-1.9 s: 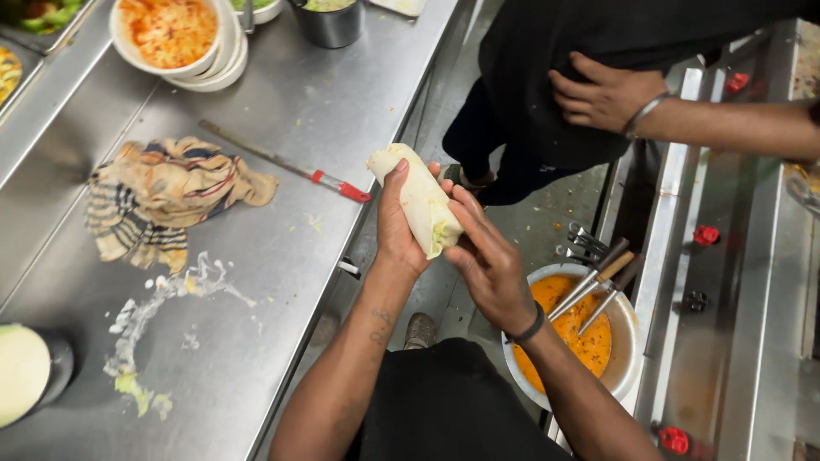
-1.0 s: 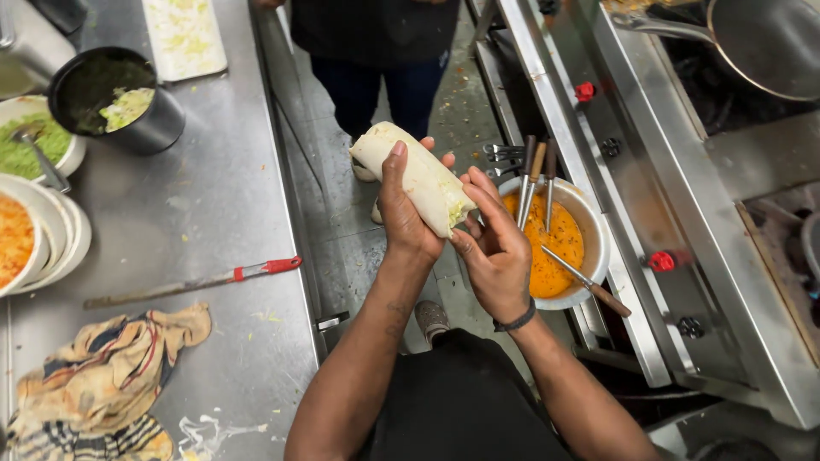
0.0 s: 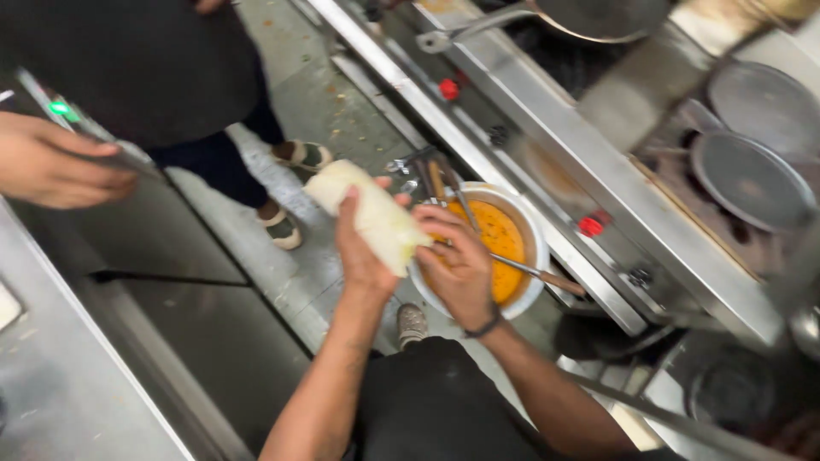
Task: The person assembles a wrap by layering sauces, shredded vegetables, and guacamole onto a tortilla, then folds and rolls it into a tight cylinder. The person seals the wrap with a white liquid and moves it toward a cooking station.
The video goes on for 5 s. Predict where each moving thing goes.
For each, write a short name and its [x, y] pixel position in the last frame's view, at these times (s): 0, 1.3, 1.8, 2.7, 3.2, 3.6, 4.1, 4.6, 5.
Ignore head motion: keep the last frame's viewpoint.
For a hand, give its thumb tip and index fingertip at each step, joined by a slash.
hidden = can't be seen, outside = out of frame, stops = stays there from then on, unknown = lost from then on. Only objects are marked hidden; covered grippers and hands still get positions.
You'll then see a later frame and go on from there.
rolled tortilla wrap: [369, 215] [431, 185] [482, 223] [431, 258] [421, 250] [430, 242] [447, 239] [465, 233] [461, 235]
left hand: [347, 194]/[373, 182] [430, 159]/[442, 138] [476, 191]/[491, 179] [421, 226]/[443, 218] [411, 216]/[433, 206] [420, 214]/[443, 207] [439, 210]/[460, 203] [467, 213]/[475, 193] [463, 213]/[471, 206]
right hand: [415, 253]/[420, 227] [476, 260]/[489, 237] [508, 282]/[533, 262] [445, 318]/[474, 298] [435, 320]/[469, 289] [439, 309]/[479, 282] [465, 294]/[493, 280] [490, 292]/[509, 275] [512, 297]/[521, 279]

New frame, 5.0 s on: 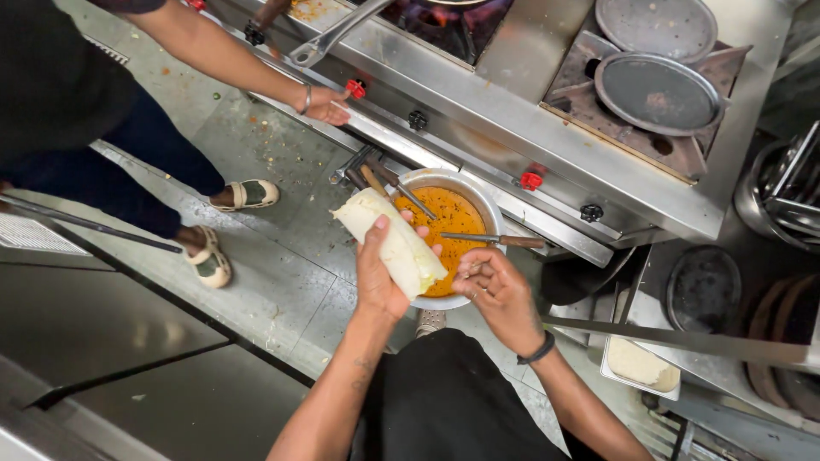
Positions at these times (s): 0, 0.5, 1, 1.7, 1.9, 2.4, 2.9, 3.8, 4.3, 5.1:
rolled tortilla wrap: [389, 242] [335, 270] [331, 272] [304, 270] [272, 258] [219, 247] [201, 251] [202, 165] [214, 145] [185, 73]
black frying pan with steel handle: [455, 3] [455, 3] [455, 3] [455, 3] [455, 3] [455, 3] [455, 3] [455, 3] [455, 3] outside
left hand: [381, 222]/[392, 210] [318, 251]/[329, 233] [313, 253]/[325, 236] [283, 251]/[295, 235] [252, 239]/[269, 223] [197, 228]/[224, 213] [176, 232]/[205, 218] [180, 142]/[216, 140] [192, 120]/[226, 122] [175, 38]/[208, 48]
right hand: [459, 284]/[463, 264] [532, 263]/[525, 277] [527, 283]/[528, 281] [504, 320]/[506, 320] [481, 312]/[479, 310] [419, 310]/[417, 312] [414, 334]/[413, 340] [398, 273]/[395, 278] [391, 198]/[388, 206] [357, 89]/[360, 95]

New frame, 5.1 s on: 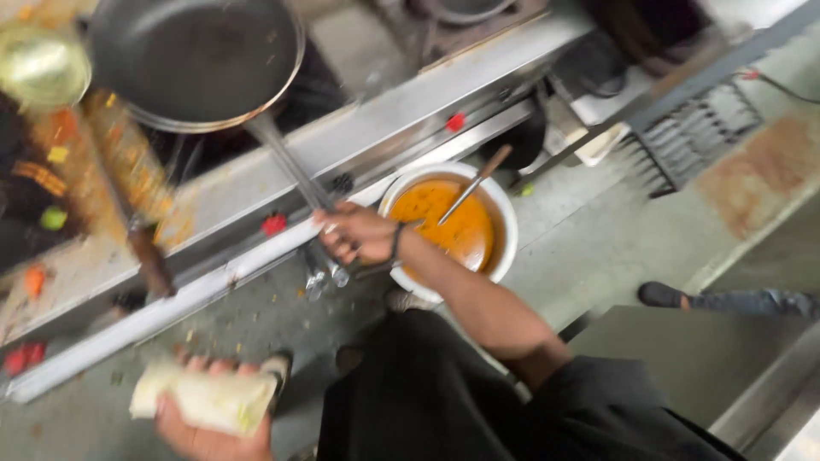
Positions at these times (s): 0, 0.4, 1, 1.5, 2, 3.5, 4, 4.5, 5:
rolled tortilla wrap: [205, 398] [251, 388] [310, 366] [309, 362] [304, 367] hidden hidden [153, 212] [172, 217]
black frying pan with steel handle: [195, 54] [190, 36] stops
left hand: [160, 392]/[181, 358] [218, 391]/[227, 357] [286, 368]/[288, 344] [288, 365]/[290, 342] [282, 372]/[285, 348] unknown
right hand: [318, 220]/[325, 220] [349, 223]/[343, 235] [260, 214]/[265, 223] [272, 213]/[272, 225] [266, 214]/[268, 226] [472, 100]/[474, 84] unknown

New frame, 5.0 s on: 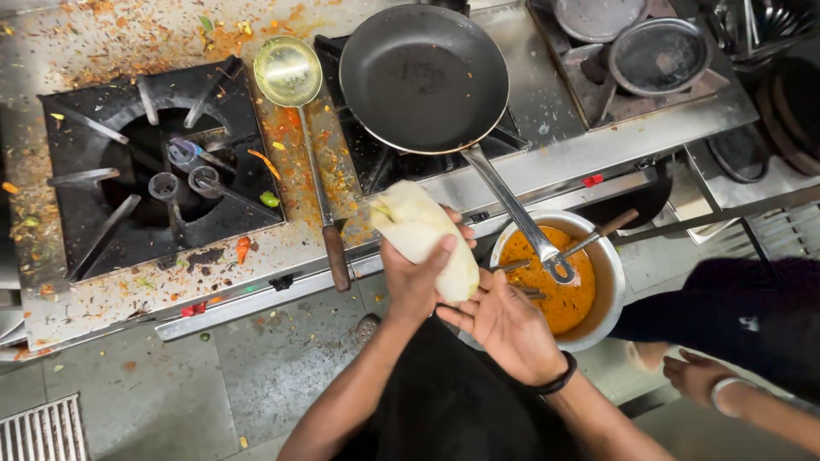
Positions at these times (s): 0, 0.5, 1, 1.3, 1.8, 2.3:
rolled tortilla wrap: [424, 239] [483, 261] [462, 279] [465, 253] [440, 248] [450, 247]
left hand: [452, 238]/[440, 210] [516, 285]/[485, 218] [471, 271]/[470, 245] [462, 289]/[441, 206] [451, 251]/[432, 200] [441, 240]/[438, 199]
right hand: [505, 270]/[455, 263] [506, 264]/[480, 245] [500, 262]/[470, 259] [514, 256]/[483, 249] [479, 286]/[479, 250] [483, 284]/[482, 251]

